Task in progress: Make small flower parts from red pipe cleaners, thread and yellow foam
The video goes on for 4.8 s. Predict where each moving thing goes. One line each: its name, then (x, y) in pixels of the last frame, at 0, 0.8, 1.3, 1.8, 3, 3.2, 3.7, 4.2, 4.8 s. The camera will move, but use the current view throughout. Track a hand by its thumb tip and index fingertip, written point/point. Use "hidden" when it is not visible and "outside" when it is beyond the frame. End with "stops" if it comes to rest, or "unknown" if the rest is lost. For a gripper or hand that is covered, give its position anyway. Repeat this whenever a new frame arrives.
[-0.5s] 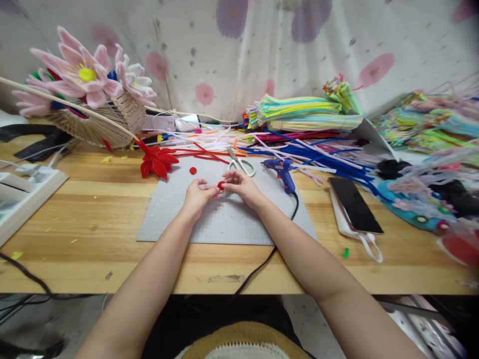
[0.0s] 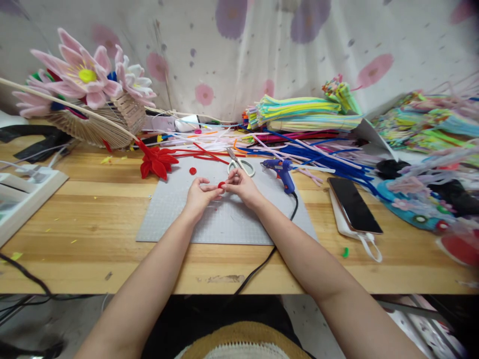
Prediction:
small red pipe cleaner coil: (222, 185) (221, 189) (221, 187) (225, 184) (220, 186) (215, 186) (218, 187) (210, 176) (208, 177)
left hand: (223, 190)/(207, 182) (225, 192)/(208, 185) (223, 190)/(208, 184) (219, 186)/(214, 181) (220, 183)/(206, 181) (216, 182)/(197, 181) (218, 184)/(201, 183) (209, 173)/(199, 171) (206, 175)/(202, 172)
right hand: (222, 187)/(230, 177) (216, 185)/(226, 181) (228, 171)/(229, 175) (224, 182)/(227, 176) (221, 183)/(227, 177) (224, 178)/(225, 177) (216, 186)/(221, 189) (238, 172)/(238, 176) (242, 168)/(243, 178)

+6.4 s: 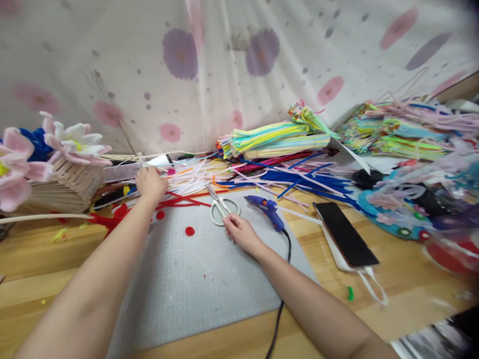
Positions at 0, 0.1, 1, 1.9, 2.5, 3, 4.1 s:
white thread spool: (159, 163) (159, 163) (163, 155) (223, 225) stops
short red pipe cleaner: hidden hidden hidden (177, 198) (180, 217) (188, 221) (188, 221)
left hand: (160, 178)/(158, 173) (157, 177)/(153, 170) (167, 160)/(161, 151) (174, 204)/(169, 190) (163, 211)/(168, 206) (175, 195)/(172, 193) (179, 218)/(179, 217)
right hand: (222, 218)/(227, 228) (222, 219)/(227, 230) (221, 221)/(227, 231) (235, 214)/(225, 214) stops

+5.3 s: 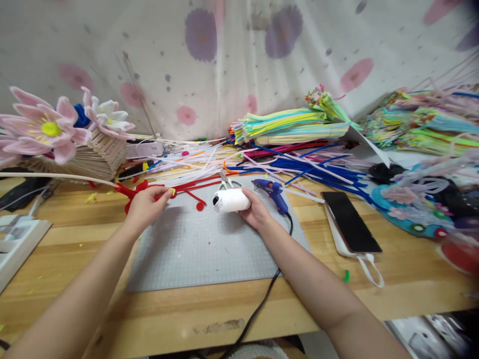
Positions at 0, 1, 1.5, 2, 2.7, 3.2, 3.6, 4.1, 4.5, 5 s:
small yellow foam piece: (172, 191) (186, 203) stops
bunch of white and pale pink pipe cleaners: (190, 165) (190, 165) (194, 146) (195, 163) (191, 170) stops
long red pipe cleaner: (198, 182) (198, 182) (199, 158) (199, 176) hidden hidden hidden hidden hidden hidden
left hand: (173, 194)/(172, 196) (184, 183)/(186, 170) (181, 156)/(181, 152) (185, 172)/(185, 170) (169, 183)/(168, 175) (166, 182)/(165, 178) (171, 178)/(170, 179) (168, 168)/(167, 166) (192, 211)/(196, 201) (170, 194)/(172, 186)

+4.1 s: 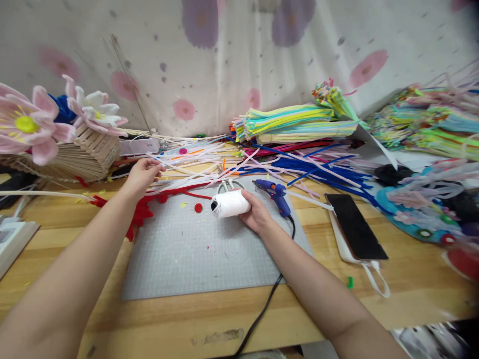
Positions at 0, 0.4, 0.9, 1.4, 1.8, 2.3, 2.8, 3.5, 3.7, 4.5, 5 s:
bunch of white and pale pink pipe cleaners: (189, 170) (189, 170) (189, 170) (189, 166) (191, 170) (193, 167) (193, 168) (195, 165) (194, 166) (187, 155) (183, 156)
left hand: (164, 167)/(163, 166) (190, 214)/(194, 203) (167, 195)/(169, 186) (170, 173)/(168, 161) (175, 181)/(178, 174) (182, 181)/(180, 163) (183, 182)/(185, 173) (181, 168)/(177, 155) (187, 188)/(189, 168) (170, 179)/(176, 173) (179, 187)/(175, 177)

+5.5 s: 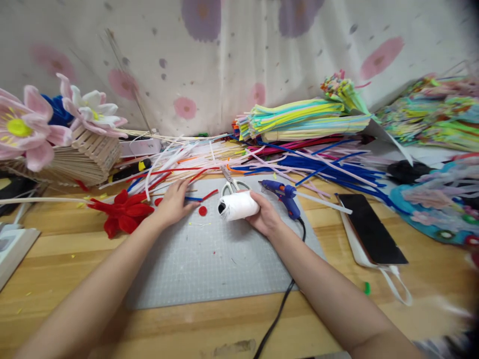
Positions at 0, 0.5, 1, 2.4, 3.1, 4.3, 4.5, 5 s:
white thread spool: (239, 205) (238, 205) (239, 204) (233, 216) (241, 234) (244, 225) (243, 225) (245, 229)
left hand: (196, 199)/(189, 177) (186, 182)/(188, 173) (180, 196)/(181, 186) (163, 213)/(171, 215) (193, 234)/(192, 225) (224, 238)/(217, 224) (231, 243)/(218, 230) (224, 243)/(214, 233)
right hand: (249, 190)/(240, 193) (249, 191)/(241, 192) (250, 189)/(243, 191) (245, 204)/(239, 200) (240, 233)/(245, 206) (261, 217)/(253, 212) (259, 221)/(252, 212) (258, 236)/(260, 212)

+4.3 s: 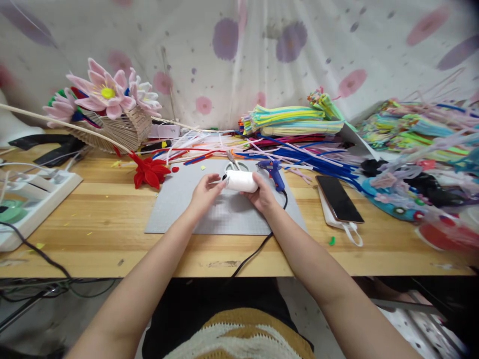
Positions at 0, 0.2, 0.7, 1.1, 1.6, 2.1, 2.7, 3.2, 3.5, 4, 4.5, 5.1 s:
white thread spool: (240, 182) (240, 180) (240, 179) (233, 186) (236, 176) (241, 171) (226, 179) (193, 180) (191, 179) (196, 195) (157, 173) (175, 173)
left hand: (225, 181)/(221, 177) (230, 186)/(221, 179) (225, 188)/(218, 179) (229, 189)/(223, 179) (220, 176)/(213, 171) (228, 191)/(222, 185) (227, 194)/(220, 172) (197, 177)/(202, 179) (192, 173)/(200, 179) (195, 206)/(199, 195) (164, 182)/(165, 175) (169, 176)/(185, 174)
right hand: (253, 172)/(248, 174) (251, 174)/(247, 173) (249, 182)/(253, 172) (239, 195)/(243, 171) (235, 188)/(241, 170) (247, 176)/(249, 167) (230, 166)/(226, 173) (216, 185)/(220, 187) (201, 191)/(207, 189) (223, 145)/(222, 148) (276, 103)/(273, 120) (229, 190)/(224, 173)

